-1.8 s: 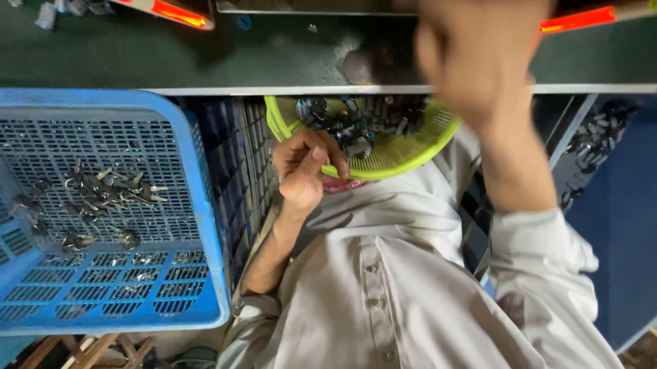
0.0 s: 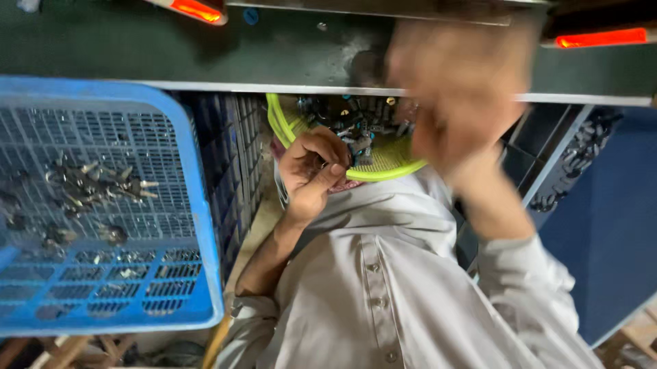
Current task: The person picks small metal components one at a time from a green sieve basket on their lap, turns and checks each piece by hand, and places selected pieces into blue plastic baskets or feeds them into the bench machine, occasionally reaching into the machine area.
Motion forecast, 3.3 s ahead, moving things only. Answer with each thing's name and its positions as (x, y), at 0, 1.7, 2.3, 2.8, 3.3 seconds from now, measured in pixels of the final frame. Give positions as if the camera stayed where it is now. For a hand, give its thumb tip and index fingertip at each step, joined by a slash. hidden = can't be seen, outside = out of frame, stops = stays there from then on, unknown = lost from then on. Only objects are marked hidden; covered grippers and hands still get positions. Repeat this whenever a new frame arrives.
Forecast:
black-headed keys on ring: (320, 167) (319, 184) (340, 167) (95, 132) (95, 132)
left hand: (337, 165)/(328, 158) (328, 173)/(319, 186) (355, 171)/(352, 159) (349, 161)/(352, 140) (351, 131)/(352, 118)
right hand: (406, 88)/(412, 74) (394, 104)/(401, 91) (383, 138)/(402, 129) unknown

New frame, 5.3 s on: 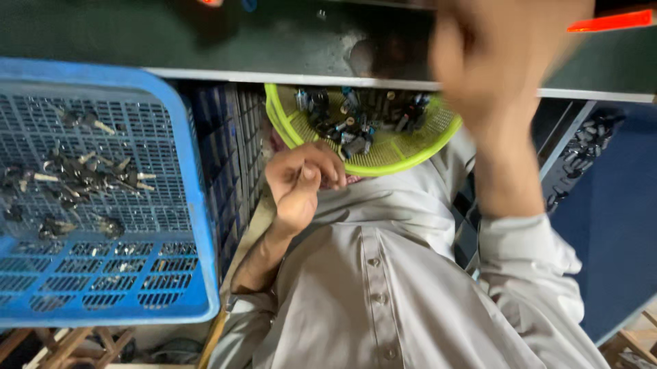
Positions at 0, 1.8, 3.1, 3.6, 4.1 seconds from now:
black-headed keys on ring: hidden hidden (369, 149) (329, 165) (333, 157)
left hand: (308, 170)/(329, 176) (408, 123)/(417, 99) (384, 148)/(379, 137) (335, 157)/(341, 157) (352, 158)/(346, 160)
right hand: (454, 44)/(447, 45) outside (408, 123)/(440, 119) unknown

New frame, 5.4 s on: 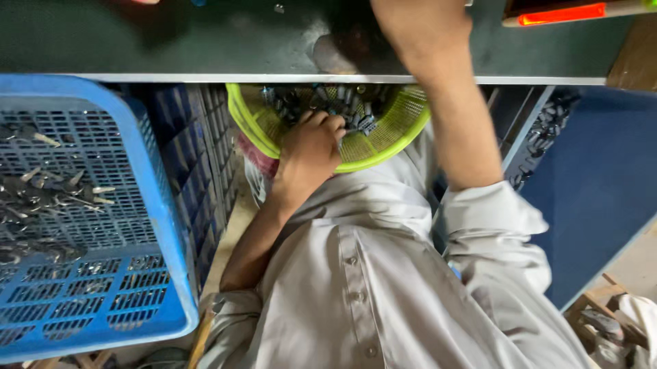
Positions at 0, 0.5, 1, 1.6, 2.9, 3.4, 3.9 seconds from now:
black-headed keys on ring: hidden hidden (330, 154) (342, 140) hidden hidden hidden
small metal lock cylinder: hidden (338, 157) (353, 145) (373, 128) hidden hidden hidden
left hand: (340, 137)/(337, 131) (323, 166)/(336, 152) (352, 157)/(350, 151) (358, 144)/(352, 134) (293, 97)/(294, 89) unknown

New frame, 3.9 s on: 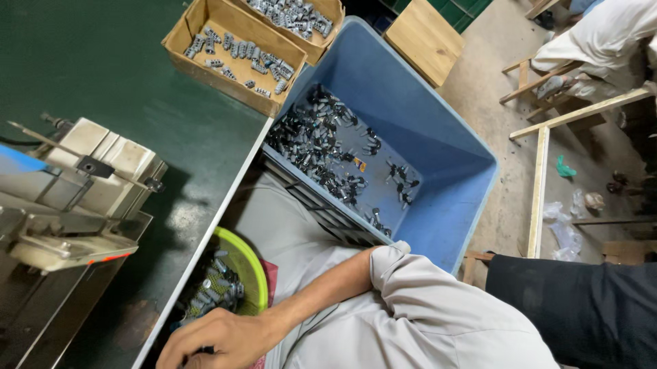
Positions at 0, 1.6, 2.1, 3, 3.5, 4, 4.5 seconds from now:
small metal lock cylinder: hidden hidden hidden (231, 313) (89, 306) (174, 316) (226, 322)
left hand: (181, 357)/(172, 357) (185, 302)/(162, 291) (234, 322)/(217, 308) (232, 342)/(220, 338) outside outside (214, 366)/outside
right hand: (188, 366)/(180, 366) (102, 277)/(97, 286) (244, 298)/(226, 294) (241, 307)/(238, 287) (121, 290)/(122, 287) (126, 292)/(93, 274) (233, 322)/(224, 308)

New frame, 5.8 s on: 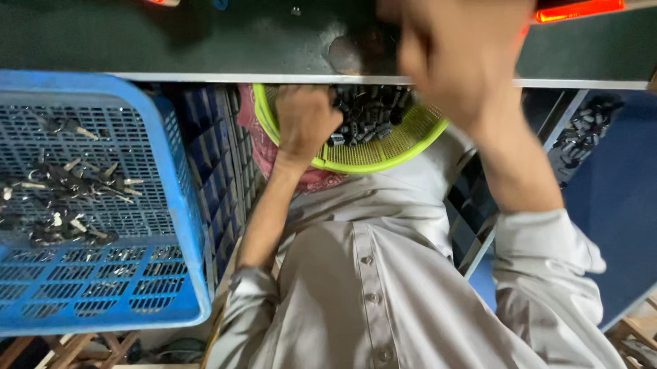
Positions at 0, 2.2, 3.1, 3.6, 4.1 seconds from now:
left hand: (338, 101)/(332, 86) (308, 160)/(319, 164) (256, 216)/(245, 192) (345, 115)/(339, 101) (333, 118)/(330, 107)

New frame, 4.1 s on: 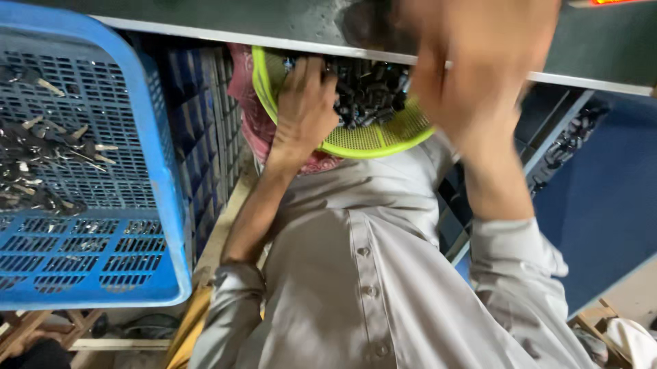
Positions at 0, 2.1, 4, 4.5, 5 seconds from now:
small metal lock cylinder: hidden hidden (355, 119) (368, 123) hidden
black-headed keys on ring: hidden hidden (311, 148) (328, 144) hidden
left hand: (332, 96)/(330, 83) (353, 102)/(355, 91) (324, 146)/(335, 148) (343, 141)/(341, 132) (343, 128)/(342, 113)

